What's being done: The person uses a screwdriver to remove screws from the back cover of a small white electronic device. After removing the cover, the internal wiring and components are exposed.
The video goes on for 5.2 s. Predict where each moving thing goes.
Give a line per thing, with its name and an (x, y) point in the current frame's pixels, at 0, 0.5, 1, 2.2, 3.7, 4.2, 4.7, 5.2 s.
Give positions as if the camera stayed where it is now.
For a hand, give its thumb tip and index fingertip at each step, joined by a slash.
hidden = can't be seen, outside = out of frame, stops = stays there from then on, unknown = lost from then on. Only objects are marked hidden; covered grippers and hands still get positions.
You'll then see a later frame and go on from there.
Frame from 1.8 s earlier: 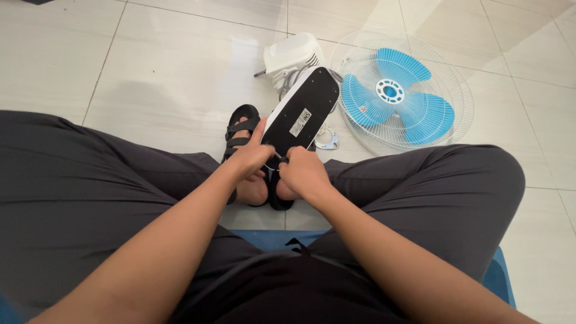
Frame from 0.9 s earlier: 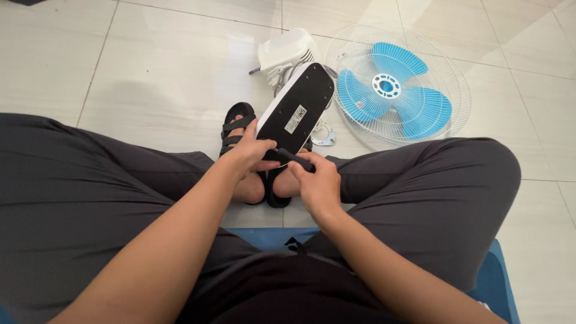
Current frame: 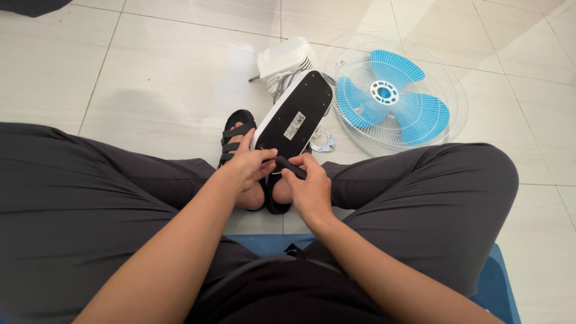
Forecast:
left hand: (275, 154)/(254, 130) (274, 152)/(254, 130) (259, 161)/(256, 132) (257, 156)/(259, 124) (258, 155)/(259, 125) stops
right hand: (284, 168)/(290, 162) (298, 168)/(296, 178) (306, 169)/(301, 175) (299, 157)/(300, 159) (288, 160)/(293, 152) (287, 165)/(292, 156) (292, 170)/(294, 162) (290, 164)/(293, 166)

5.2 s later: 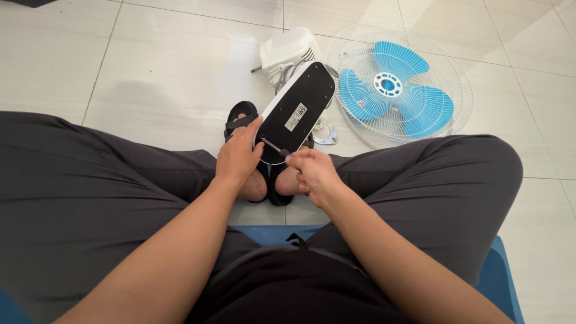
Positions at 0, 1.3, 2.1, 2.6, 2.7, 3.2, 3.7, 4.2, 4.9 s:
black-handled screwdriver: (284, 153) (280, 154) (283, 159) (280, 164) (281, 161) (278, 164) stops
left hand: (261, 145)/(260, 118) (283, 147)/(285, 158) (284, 150)/(286, 163) (283, 153)/(282, 166) (281, 153)/(281, 163) (280, 155)/(280, 164) (279, 153)/(277, 165) (283, 153)/(281, 167) (281, 157)/(279, 165)
right hand: (292, 157)/(295, 159) (286, 151)/(294, 156) (281, 162)/(290, 155) (277, 169)/(283, 162) (280, 165)/(288, 166) (275, 173)/(288, 169) (280, 170)/(291, 166) (278, 167)/(288, 168) (286, 167)/(285, 178)

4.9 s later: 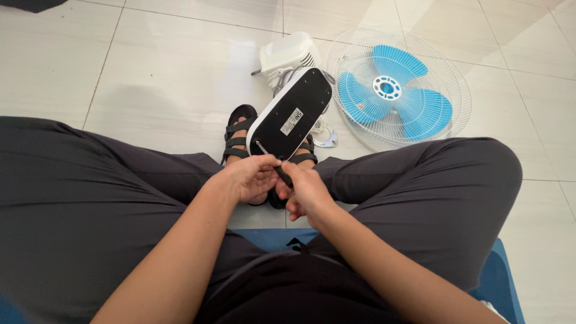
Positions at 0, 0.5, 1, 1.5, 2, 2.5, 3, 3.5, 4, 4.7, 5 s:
black-handled screwdriver: (277, 167) (276, 171) (274, 170) (273, 167) (275, 167) (278, 165) (273, 169) (277, 163) (275, 153) (281, 155) (278, 157)
left hand: (278, 159)/(276, 167) (275, 160)/(277, 167) (275, 160)/(277, 166) (274, 158)/(276, 165) (277, 157)/(281, 163) (277, 158)/(277, 168) (275, 160)/(279, 164) (276, 155)/(279, 161) (269, 142)/(273, 146) (275, 147)/(279, 151) (272, 149)/(276, 150)
right hand: (283, 169)/(282, 180) (281, 169)/(282, 182) (280, 171)/(281, 184) (282, 167)/(280, 187) (281, 166)/(279, 187) (282, 169)/(282, 180) (279, 169)/(279, 183) (277, 170)/(283, 174) (268, 165)/(266, 156) (278, 159)/(285, 155) (279, 166)/(282, 157)

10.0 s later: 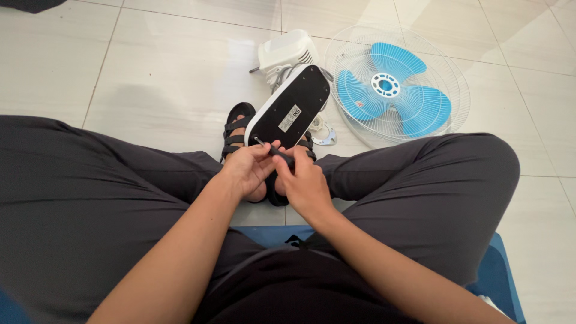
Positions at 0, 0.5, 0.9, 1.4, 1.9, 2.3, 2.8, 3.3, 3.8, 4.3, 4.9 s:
left hand: (267, 143)/(274, 144) (268, 146)/(271, 147) (271, 147)/(273, 148) (272, 143)/(276, 147) (270, 146)/(273, 147) (271, 145)/(274, 148) (272, 147)/(274, 148) (275, 151)/(275, 151) stops
right hand: (277, 160)/(285, 156) (277, 162)/(286, 155) (278, 166)/(288, 166) (280, 161)/(293, 166) (280, 163)/(290, 166) (276, 167)/(283, 158) (275, 166)/(281, 158) (280, 165)/(284, 153) (279, 168)/(284, 156) (283, 172)/(286, 160) (279, 169)/(288, 162)

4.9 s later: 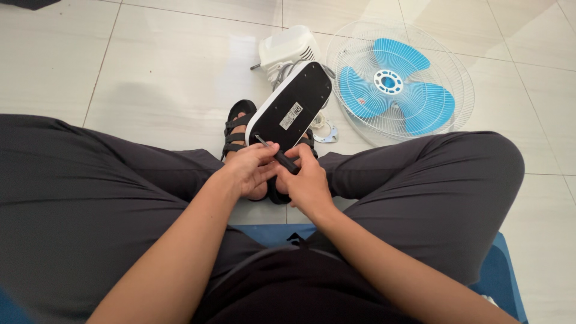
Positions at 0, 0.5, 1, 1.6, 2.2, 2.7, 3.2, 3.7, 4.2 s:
right hand: (279, 167)/(288, 161) (279, 167)/(287, 157) (277, 169)/(285, 159) (279, 163)/(288, 167) (280, 161)/(283, 177) (282, 162)/(283, 175) stops

